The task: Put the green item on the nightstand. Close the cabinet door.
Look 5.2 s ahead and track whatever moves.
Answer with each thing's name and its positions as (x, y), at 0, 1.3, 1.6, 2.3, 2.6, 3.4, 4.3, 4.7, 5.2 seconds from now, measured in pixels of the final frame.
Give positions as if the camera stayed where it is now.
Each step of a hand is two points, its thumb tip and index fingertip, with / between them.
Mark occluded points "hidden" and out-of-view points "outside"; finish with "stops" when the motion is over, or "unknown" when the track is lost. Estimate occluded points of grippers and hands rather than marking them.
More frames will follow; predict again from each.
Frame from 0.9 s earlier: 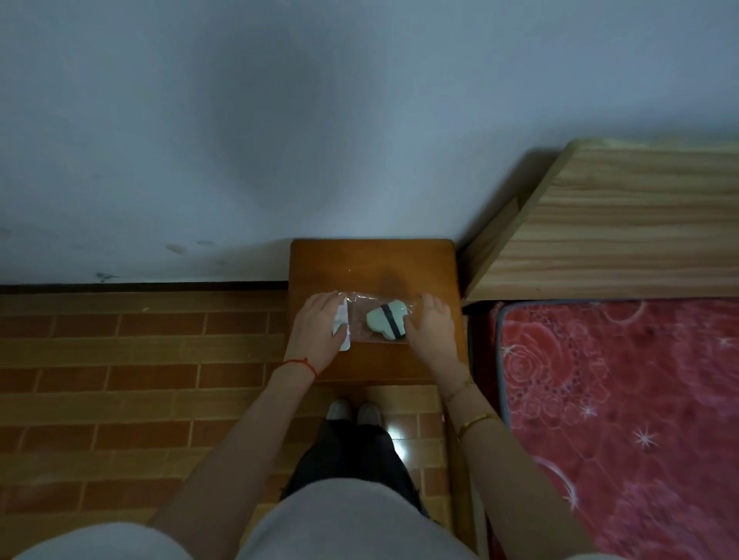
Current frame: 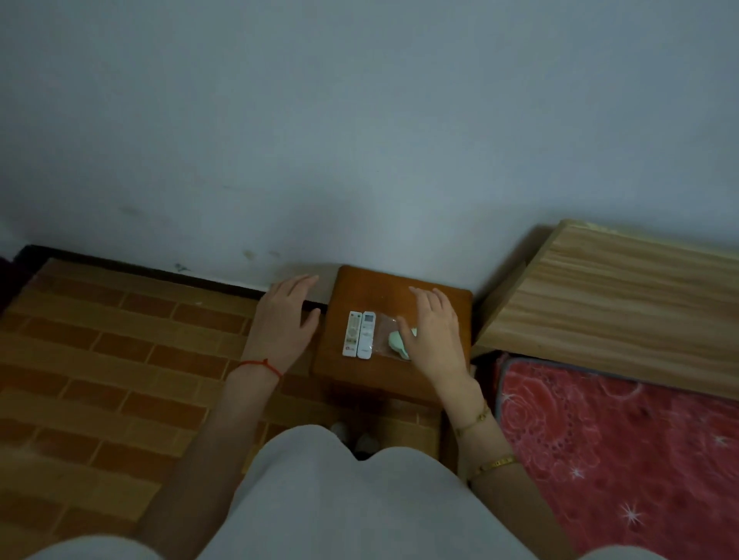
left hand: (316, 306)/(313, 275) outside outside unknown
right hand: (401, 313)/(414, 285) outside outside outside outside unknown

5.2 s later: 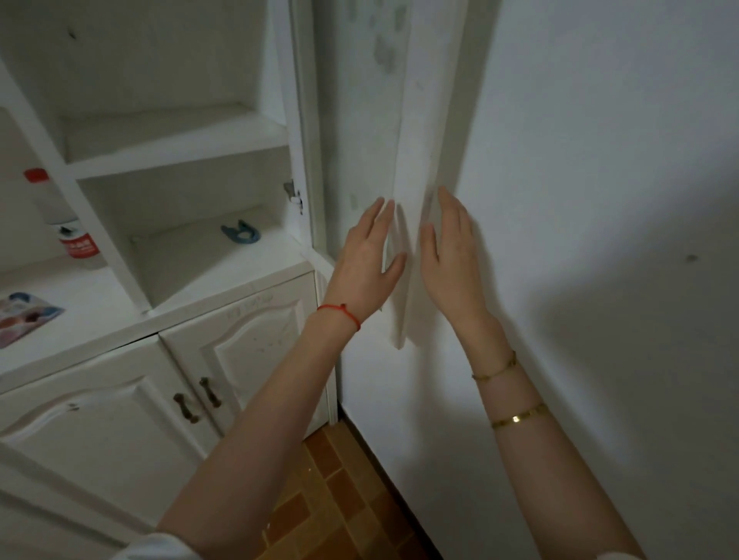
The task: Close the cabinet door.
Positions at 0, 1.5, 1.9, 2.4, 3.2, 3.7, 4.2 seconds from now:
white-framed glass cabinet door with stickers: (379, 133) (186, 102) (151, 87) (149, 79) (160, 72) (161, 72) (150, 71)
left hand: (402, 253)/(388, 203) (162, 255)/(137, 228) (105, 230)/(73, 196) (86, 214)/(48, 176) (85, 213)/(49, 173) (83, 210)/(53, 170) (79, 217)/(49, 183)
right hand: (430, 223)/(444, 190) (157, 244)/(157, 176) (101, 221)/(92, 152) (99, 201)/(73, 138) (101, 201)/(74, 138) (100, 196)/(71, 132) (70, 188)/(69, 135)

